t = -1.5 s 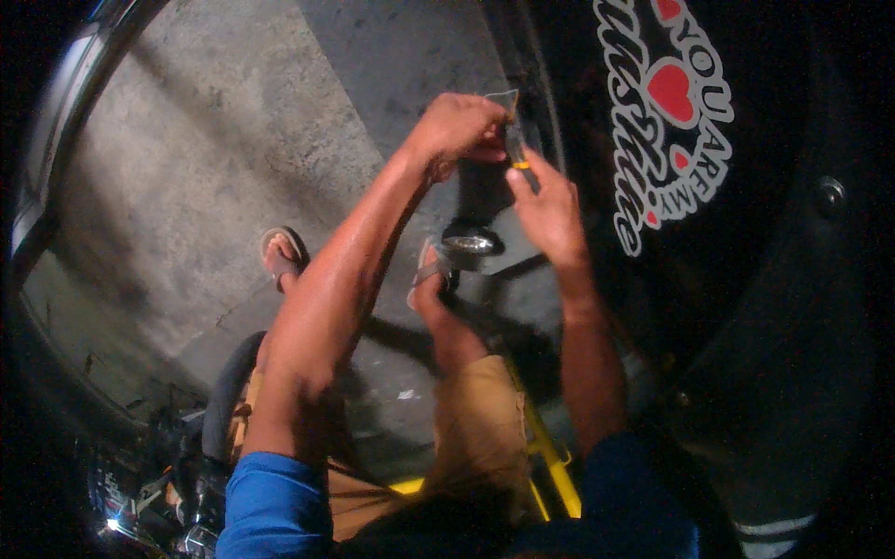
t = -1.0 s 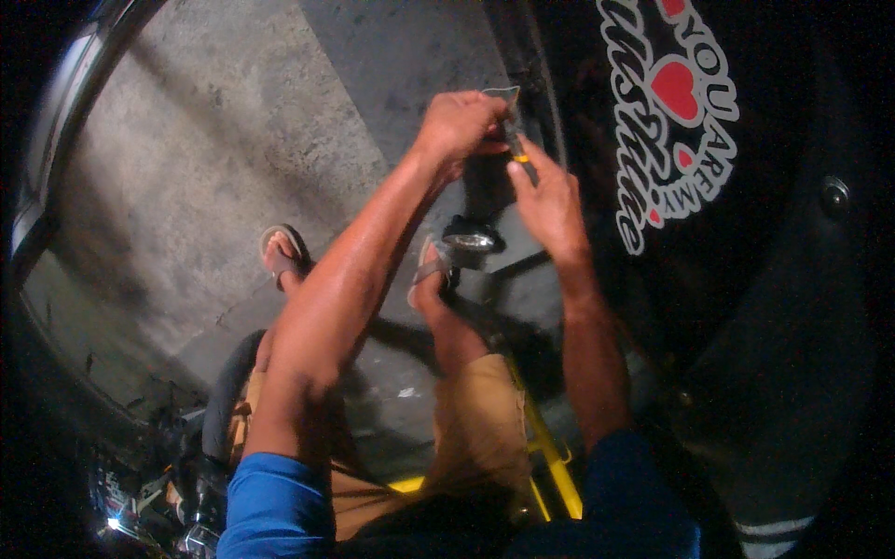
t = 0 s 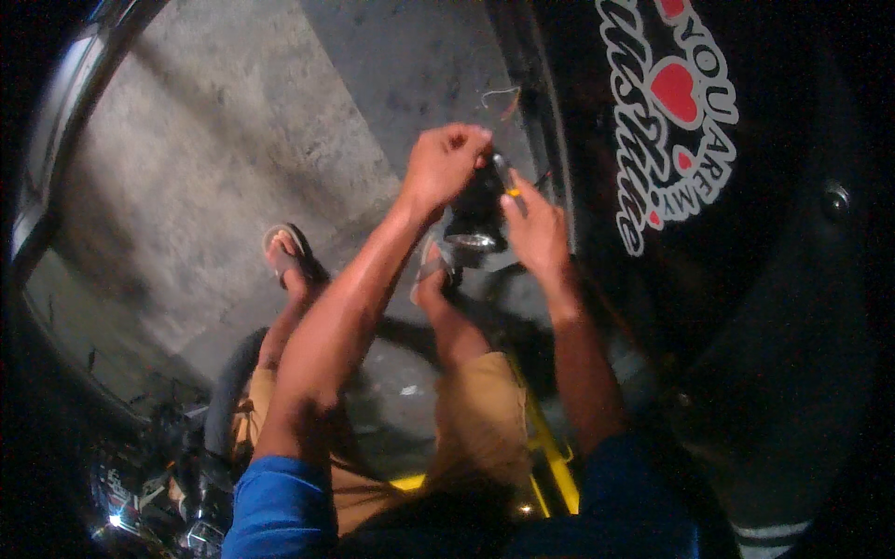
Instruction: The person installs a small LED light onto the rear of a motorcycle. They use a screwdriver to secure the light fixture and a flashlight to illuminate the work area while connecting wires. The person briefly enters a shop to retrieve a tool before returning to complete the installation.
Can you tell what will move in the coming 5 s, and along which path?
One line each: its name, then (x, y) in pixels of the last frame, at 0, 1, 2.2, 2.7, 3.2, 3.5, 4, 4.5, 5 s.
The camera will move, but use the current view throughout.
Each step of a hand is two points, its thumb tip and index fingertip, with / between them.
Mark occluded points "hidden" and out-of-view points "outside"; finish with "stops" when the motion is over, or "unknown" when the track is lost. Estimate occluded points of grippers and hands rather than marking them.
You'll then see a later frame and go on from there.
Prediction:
black and yellow pliers: (513, 191) (501, 190) (517, 185) (522, 144) stops
left hand: (487, 136)/(484, 145) (466, 75)/(469, 84) (500, 99)/(503, 95) (483, 90)/(505, 86) (472, 90)/(491, 77) (472, 86)/(491, 73) (471, 84)/(493, 75) (477, 86)/(496, 78) (514, 93)/(511, 84)
right hand: (509, 197)/(514, 169) (503, 169)/(530, 143) (509, 206)/(519, 205) (517, 164)/(529, 174) (522, 162)/(533, 175) (522, 156)/(529, 170) (522, 157)/(530, 171) (525, 160)/(538, 173) (525, 156)/(539, 168)

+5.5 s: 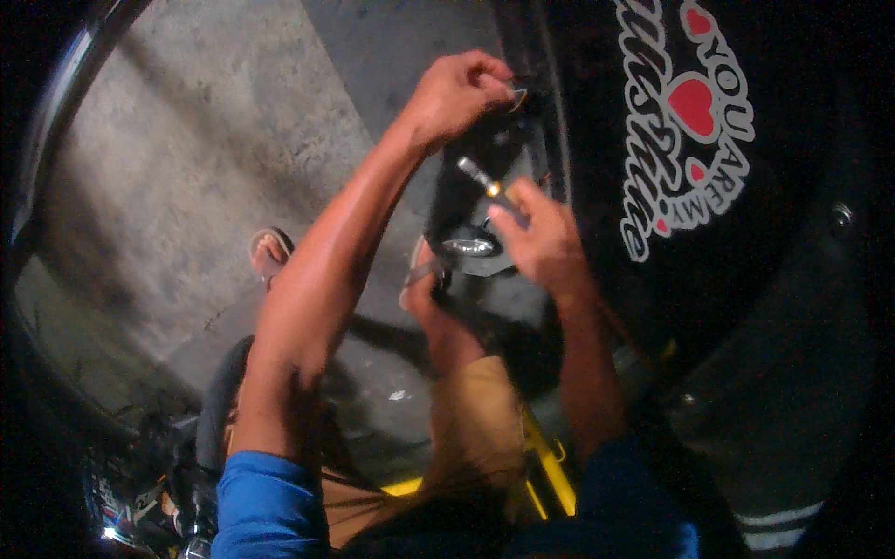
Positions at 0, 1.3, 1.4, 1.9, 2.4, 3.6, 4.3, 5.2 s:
left hand: (501, 94)/(497, 83) (487, 109)/(493, 117) (493, 107)/(499, 115) (489, 123)/(491, 133) (359, 290)/(360, 291) (248, 523)/(239, 479) (318, 513)/(301, 479) (315, 395)/(305, 373)
right hand: (499, 207)/(517, 207) (529, 128)/(521, 121) (525, 120)/(515, 111) (508, 126)/(497, 124) (499, 264)/(497, 252) (466, 457)/(477, 437) (492, 445)/(493, 424) (463, 255)/(484, 207)

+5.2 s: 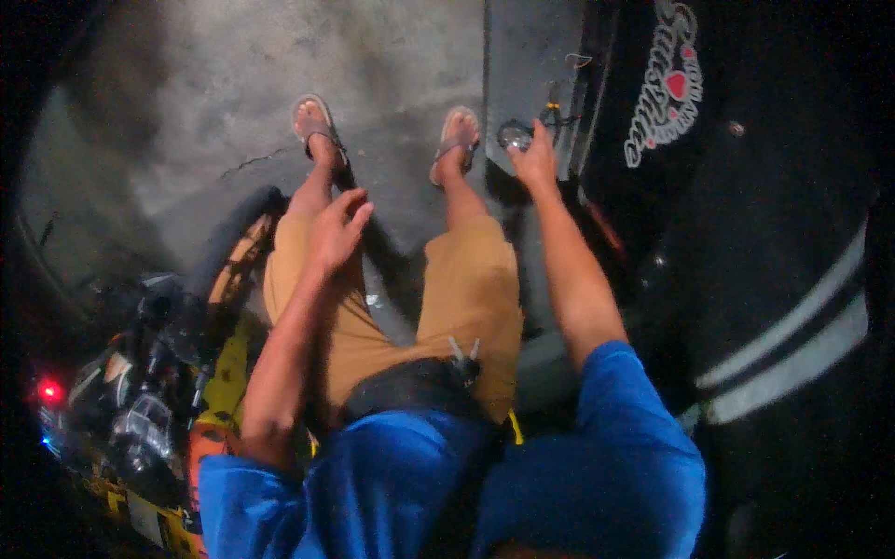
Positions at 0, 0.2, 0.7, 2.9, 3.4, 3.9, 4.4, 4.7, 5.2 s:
small oval LED light: (513, 136) (511, 134) (485, 102) (467, 30) stops
left hand: (371, 207)/(363, 191) (438, 166)/(436, 157) (496, 102)/(480, 94) (476, 37)/(489, 35) (463, 35)/(499, 38) (461, 38)/(488, 37) (460, 38)/(484, 34) (450, 33)/(485, 33) (445, 42)/(502, 55)
right hand: (512, 145)/(536, 119) (507, 140)/(523, 115) (485, 124)/(496, 86) outside outside outside (451, 8)/outside (454, 4)/outside outside

